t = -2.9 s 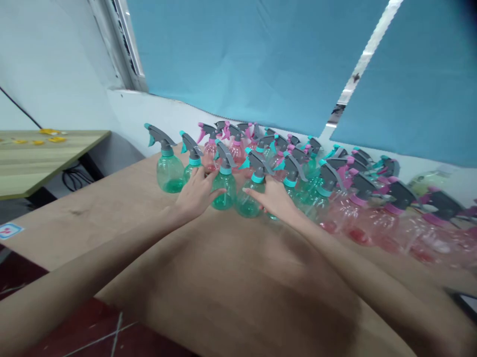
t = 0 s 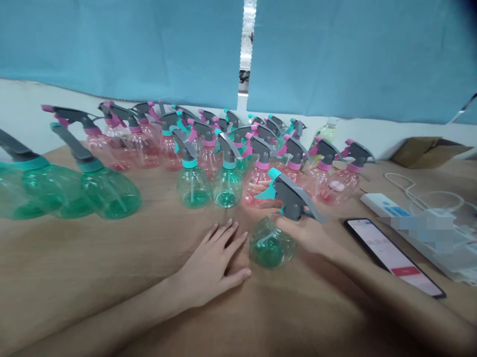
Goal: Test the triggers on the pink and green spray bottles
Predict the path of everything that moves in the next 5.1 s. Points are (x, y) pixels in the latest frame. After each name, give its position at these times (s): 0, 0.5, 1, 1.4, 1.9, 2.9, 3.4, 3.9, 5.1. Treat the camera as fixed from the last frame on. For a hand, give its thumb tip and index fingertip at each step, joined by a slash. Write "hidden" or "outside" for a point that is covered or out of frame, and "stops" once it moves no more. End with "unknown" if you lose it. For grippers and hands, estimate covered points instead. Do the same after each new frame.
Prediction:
green spray bottle with grey and teal trigger: hidden hidden hidden (279, 228) (284, 232) (292, 239) (292, 249) (264, 248) (270, 225)

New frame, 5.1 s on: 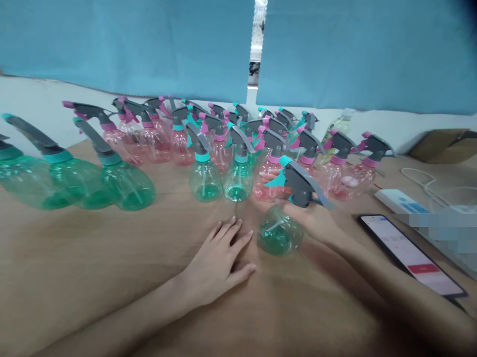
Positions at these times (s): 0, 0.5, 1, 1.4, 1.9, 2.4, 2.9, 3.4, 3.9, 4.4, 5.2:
right hand: (279, 202)/(273, 196) (280, 203)/(281, 205) (282, 202)/(302, 211) (282, 204)/(283, 203) (281, 203)/(277, 201) (278, 201)/(270, 199) (278, 202)/(280, 204) (279, 204)/(281, 196) (283, 205)/(287, 204) (283, 202)/(288, 208) (274, 209)/(276, 210)

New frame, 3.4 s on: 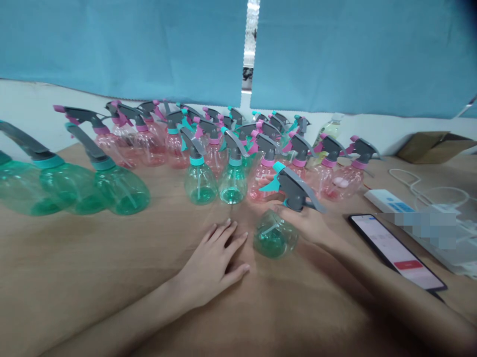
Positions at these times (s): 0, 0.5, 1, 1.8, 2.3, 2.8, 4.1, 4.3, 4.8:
right hand: (272, 207)/(273, 199) (275, 208)/(278, 207) (276, 205)/(280, 211) (266, 212)/(269, 213) (267, 213)/(260, 206) (267, 211)/(268, 213) (272, 208)/(283, 220) (272, 212)/(289, 220) (271, 215)/(261, 203)

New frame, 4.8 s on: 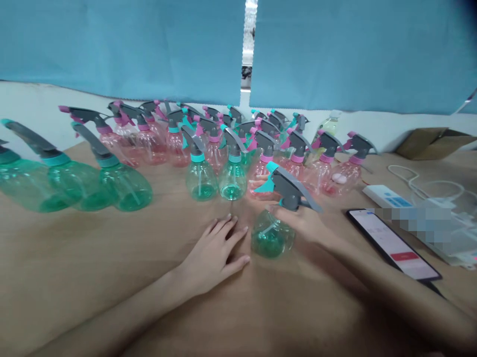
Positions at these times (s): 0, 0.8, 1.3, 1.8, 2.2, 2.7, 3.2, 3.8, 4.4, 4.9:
green spray bottle with grey and teal trigger: (278, 220) (170, 233) (155, 208) (164, 186) (163, 186) (162, 182) stops
green spray bottle with grey and teal trigger: (200, 174) (200, 174) (200, 174) (200, 174) (200, 174) (200, 174) (199, 179) (211, 216) (249, 222) (237, 219)
left hand: (248, 260)/(247, 230) (167, 270)/(161, 223) (124, 284)/(123, 234) (129, 288)/(135, 243) (132, 286)/(138, 241) (156, 278)/(161, 241) (170, 265)/(176, 243) (201, 246)/(192, 213) (167, 189)/(141, 174) (168, 187)/(134, 175)
right hand: (268, 208)/(259, 197) (118, 234)/(144, 207) (125, 217)/(154, 196) (145, 186)/(163, 173) (147, 196)/(166, 163) (190, 187)/(212, 163) (189, 186)/(209, 166) (207, 236)/(217, 203) (250, 243)/(257, 215) (236, 240)/(246, 208)

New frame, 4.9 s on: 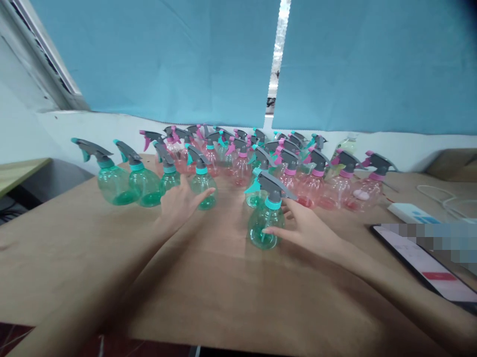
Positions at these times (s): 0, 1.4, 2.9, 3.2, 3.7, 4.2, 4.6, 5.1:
green spray bottle with grey and teal trigger: (268, 216) (320, 227) (311, 212) (311, 213) (311, 213) (311, 213) (312, 212) (314, 208)
left hand: (212, 188)/(187, 178) (285, 275)/(281, 230) (281, 255)/(279, 231) unknown
right hand: (267, 232)/(274, 209) (303, 209)/(305, 200) (296, 201)/(294, 209) (296, 203)/(289, 195) (297, 201)/(294, 209) (298, 202)/(291, 193) (298, 201)/(291, 190) (304, 196)/(305, 198)

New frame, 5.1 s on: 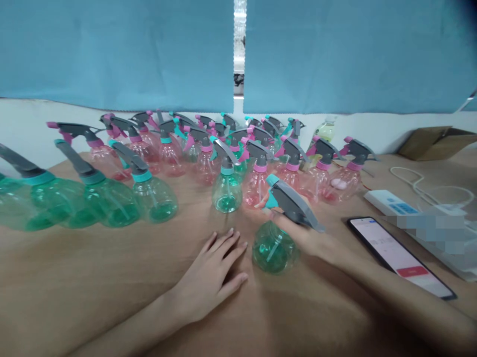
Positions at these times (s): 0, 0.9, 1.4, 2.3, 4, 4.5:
right hand: (269, 211)/(271, 212) (264, 215)/(259, 193) (264, 215)/(259, 189) (263, 216)/(262, 187) (277, 224)/(264, 208) unknown

